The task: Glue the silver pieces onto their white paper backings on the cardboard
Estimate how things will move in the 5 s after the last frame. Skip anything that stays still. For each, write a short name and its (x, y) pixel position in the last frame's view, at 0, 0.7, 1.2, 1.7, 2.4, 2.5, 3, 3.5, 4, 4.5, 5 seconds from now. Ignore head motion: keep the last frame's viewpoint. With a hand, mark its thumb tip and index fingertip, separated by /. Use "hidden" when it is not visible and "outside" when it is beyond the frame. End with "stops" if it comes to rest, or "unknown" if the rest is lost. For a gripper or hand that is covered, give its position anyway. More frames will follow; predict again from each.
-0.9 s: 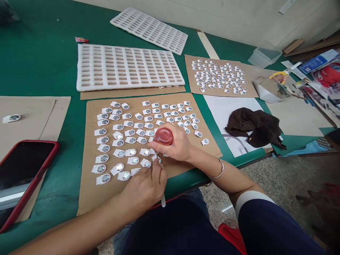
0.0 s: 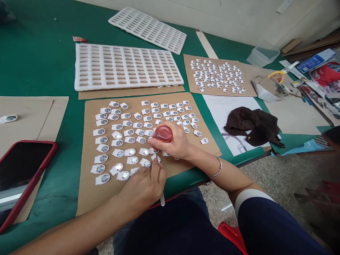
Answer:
red glue bottle: (163, 135) (163, 133) (165, 131) (166, 131) (194, 129) (194, 140) (184, 153) (181, 153) (180, 154) stops
metal tweezers: (160, 181) (160, 181) (156, 179) (145, 173) (140, 145) (141, 144) (135, 147) stops
left hand: (155, 172)/(161, 166) (154, 172)/(161, 166) (150, 170)/(160, 167) (152, 163)/(156, 163) (154, 148)/(150, 151) stops
right hand: (146, 143)/(156, 134) (148, 139)/(156, 131) (150, 137)/(158, 128) (151, 138)/(160, 130) (177, 134)/(187, 116) (183, 141)/(193, 121) (174, 155)/(180, 146) (170, 155)/(177, 145) (169, 157)/(176, 146) (169, 160)/(176, 149) (170, 159)/(176, 149)

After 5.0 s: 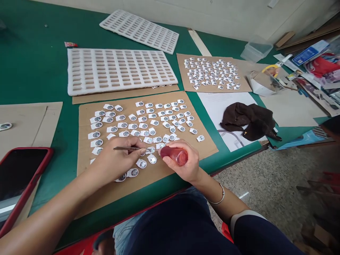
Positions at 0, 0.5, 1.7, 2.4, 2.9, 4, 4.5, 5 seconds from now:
red glue bottle: (174, 154) (175, 155) (174, 157) (172, 157) (171, 158) (193, 141) (191, 140) (170, 148)
metal tweezers: (130, 149) (130, 149) (130, 149) (131, 149) (132, 149) (127, 177) (132, 178) (154, 195)
silver piece on white backing: (150, 150) (151, 150) (150, 150) (150, 150) (150, 150) (153, 159) stops
left hand: (146, 149)/(143, 153) (146, 149)/(144, 153) (147, 149)/(144, 153) (146, 149)/(145, 153) (146, 149)/(145, 154) (145, 169)/(144, 167) (146, 170)/(148, 172) (150, 187)/(155, 193)
right hand: (164, 159)/(170, 148) (164, 159)/(170, 148) (163, 160)/(169, 149) (162, 161)/(168, 150) (162, 162)/(168, 150) (191, 141)/(196, 126) (190, 139)/(194, 128) (156, 149)/(165, 143)

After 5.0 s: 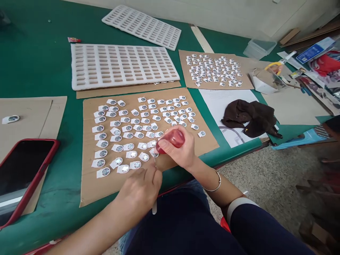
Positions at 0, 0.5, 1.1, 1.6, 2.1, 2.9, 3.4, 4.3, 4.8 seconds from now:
red glue bottle: (171, 140) (167, 143) (167, 143) (167, 142) (167, 143) (171, 141) (173, 142) (177, 149) (179, 154)
metal tweezers: (155, 186) (157, 188) (157, 187) (158, 187) (157, 187) (156, 186) (148, 182) (133, 151) (132, 150)
left hand: (152, 178)/(156, 184) (154, 176)/(157, 176) (154, 175)/(158, 175) (153, 175)/(157, 178) (154, 176)/(158, 179) (152, 176)/(158, 182) (143, 173)/(151, 180) (148, 155)/(147, 158) (149, 154)/(146, 157)
right hand: (157, 141)/(166, 136) (155, 143)/(164, 139) (155, 142)/(164, 138) (155, 141)/(165, 137) (155, 143)/(164, 138) (159, 140)/(168, 136) (159, 141)/(170, 138) (166, 151)/(173, 144) (170, 156)/(176, 148)

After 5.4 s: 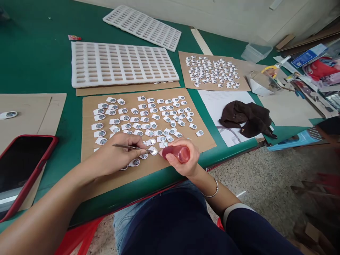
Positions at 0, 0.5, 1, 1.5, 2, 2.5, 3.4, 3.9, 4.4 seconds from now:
red glue bottle: (176, 153) (174, 162) (174, 160) (173, 159) (173, 159) (172, 159) (169, 159) (183, 148) (212, 105)
metal tweezers: (131, 147) (132, 148) (132, 147) (132, 146) (132, 147) (131, 146) (131, 147) (131, 148) (142, 148)
left hand: (149, 151)/(145, 154) (148, 151)/(146, 154) (148, 150)/(145, 154) (148, 151)/(146, 154) (148, 150)/(145, 154) (147, 151)/(145, 154) (147, 150)/(145, 154) (147, 150)/(144, 154) (160, 146)/(158, 144)
right hand: (166, 156)/(173, 147) (161, 167)/(170, 154) (162, 165)/(170, 152) (163, 165)/(170, 152) (162, 165)/(170, 151) (162, 165)/(169, 151) (158, 168)/(165, 152) (182, 149)/(184, 140) (225, 91)/(209, 97)

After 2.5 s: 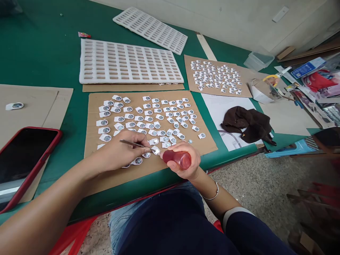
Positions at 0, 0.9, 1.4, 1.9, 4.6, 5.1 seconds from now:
red glue bottle: (177, 159) (174, 158) (188, 148) (217, 108) (207, 85) (216, 84)
metal tweezers: (136, 144) (136, 144) (135, 145) (147, 146) hidden hidden
left hand: (151, 149)/(149, 153) (151, 149)/(149, 152) (151, 149)/(147, 152) (164, 145)/(162, 143) unknown
right hand: (167, 164)/(174, 151) (163, 166)/(170, 151) (186, 149)/(188, 141) (231, 96)/(214, 100) (212, 85)/(209, 80) (223, 81)/(219, 77)

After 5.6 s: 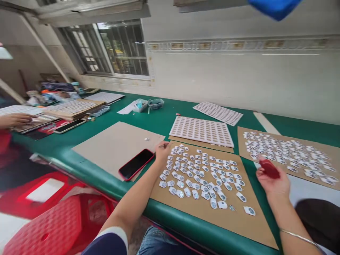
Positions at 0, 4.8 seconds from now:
red glue bottle: (269, 169) (309, 197)
dark brown cloth: (319, 221) (324, 205)
right hand: (279, 165)/(272, 162) (297, 196)/(306, 191)

